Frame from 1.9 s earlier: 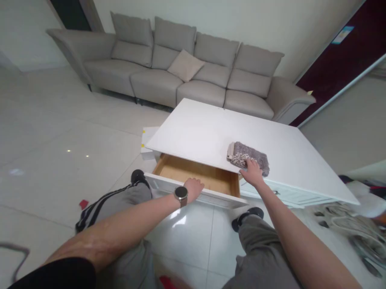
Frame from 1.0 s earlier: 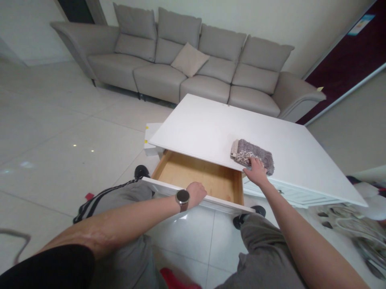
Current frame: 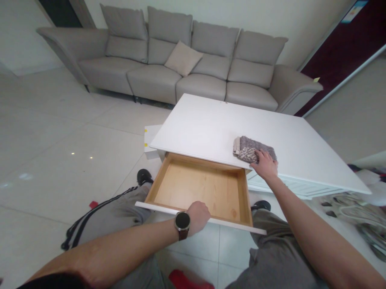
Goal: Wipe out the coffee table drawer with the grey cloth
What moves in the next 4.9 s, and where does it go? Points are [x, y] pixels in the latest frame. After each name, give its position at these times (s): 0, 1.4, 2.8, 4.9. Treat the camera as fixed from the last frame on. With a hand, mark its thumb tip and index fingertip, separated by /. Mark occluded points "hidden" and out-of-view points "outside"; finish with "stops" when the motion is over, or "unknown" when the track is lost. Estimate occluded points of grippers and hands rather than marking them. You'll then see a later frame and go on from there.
white-fronted wooden drawer: [201, 190] [216, 194] [207, 191] [203, 189]
grey cloth: [255, 151] [195, 182] [181, 170] hidden
left hand: [201, 218]/[202, 222] [196, 198]/[200, 179] [186, 175]/[183, 169] unknown
right hand: [253, 162]/[255, 151] [231, 230]/[223, 223] [237, 219]/[232, 217] [229, 227]/[218, 219]

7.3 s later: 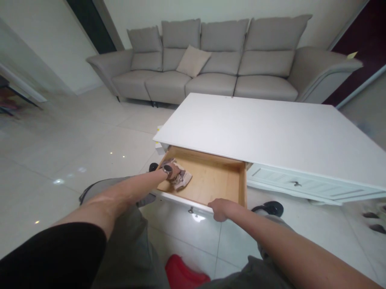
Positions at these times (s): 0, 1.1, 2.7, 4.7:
grey cloth: [177, 175] [167, 156] hidden [163, 169]
left hand: [176, 179]/[179, 175] [173, 159]/[176, 156] unknown

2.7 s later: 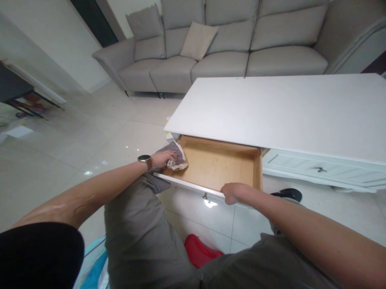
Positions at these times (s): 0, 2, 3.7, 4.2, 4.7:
grey cloth: hidden [175, 159] hidden [172, 154] [177, 150]

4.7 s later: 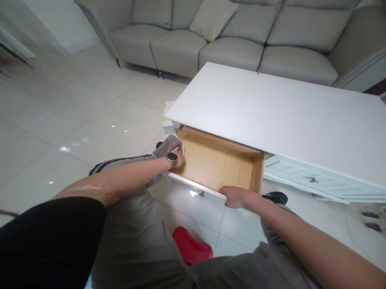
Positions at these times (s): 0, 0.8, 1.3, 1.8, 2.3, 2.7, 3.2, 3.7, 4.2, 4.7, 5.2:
grey cloth: [176, 141] [186, 135] [199, 160] [194, 144] [223, 167] [196, 145] [217, 152] [229, 170] [190, 157] [191, 161] [193, 164]

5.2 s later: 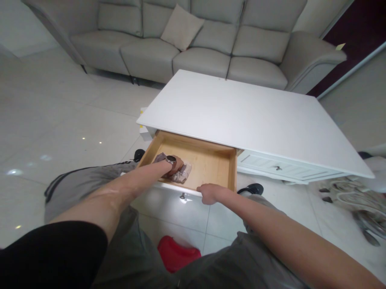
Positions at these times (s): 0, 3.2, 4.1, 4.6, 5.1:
white-fronted wooden drawer: [189, 165] [184, 163] stops
grey cloth: [173, 168] [197, 168] [209, 157] [211, 155] [173, 147]
left hand: [172, 178]/[173, 171] [184, 190]/[187, 191] [182, 188]/[185, 192] [181, 189]/[185, 194] [183, 189]/[188, 196]
right hand: [205, 201]/[198, 195] [196, 186]/[191, 170] [210, 165]/[205, 157] [207, 155]/[212, 150] [169, 150]/[168, 144]

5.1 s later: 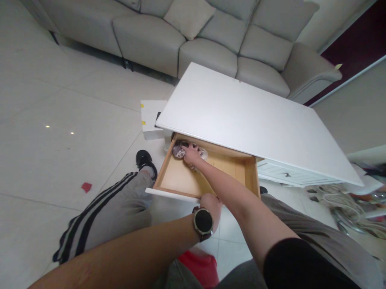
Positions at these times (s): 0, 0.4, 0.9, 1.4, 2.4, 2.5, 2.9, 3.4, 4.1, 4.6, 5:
grey cloth: [188, 151] [237, 165] [246, 179] [248, 188] [259, 201] [256, 203] [234, 198] [177, 184] [208, 160] [207, 169] [233, 167]
left hand: [216, 204]/[218, 210] [214, 204]/[216, 206] [212, 208]/[218, 205] [211, 212]/[216, 205] [211, 209]/[216, 205] [210, 208]/[215, 202] [225, 212]/[225, 208] [234, 223]/[238, 232] [221, 215]/[221, 215] stops
right hand: [184, 155]/[181, 147] [233, 164]/[229, 165] [247, 180]/[241, 178] [248, 195]/[246, 194] [264, 202]/[255, 199] [262, 205]/[254, 204] [238, 203]/[231, 202] [178, 189]/[174, 190] [211, 168]/[202, 162] [204, 184]/[197, 168] [230, 175]/[227, 164]

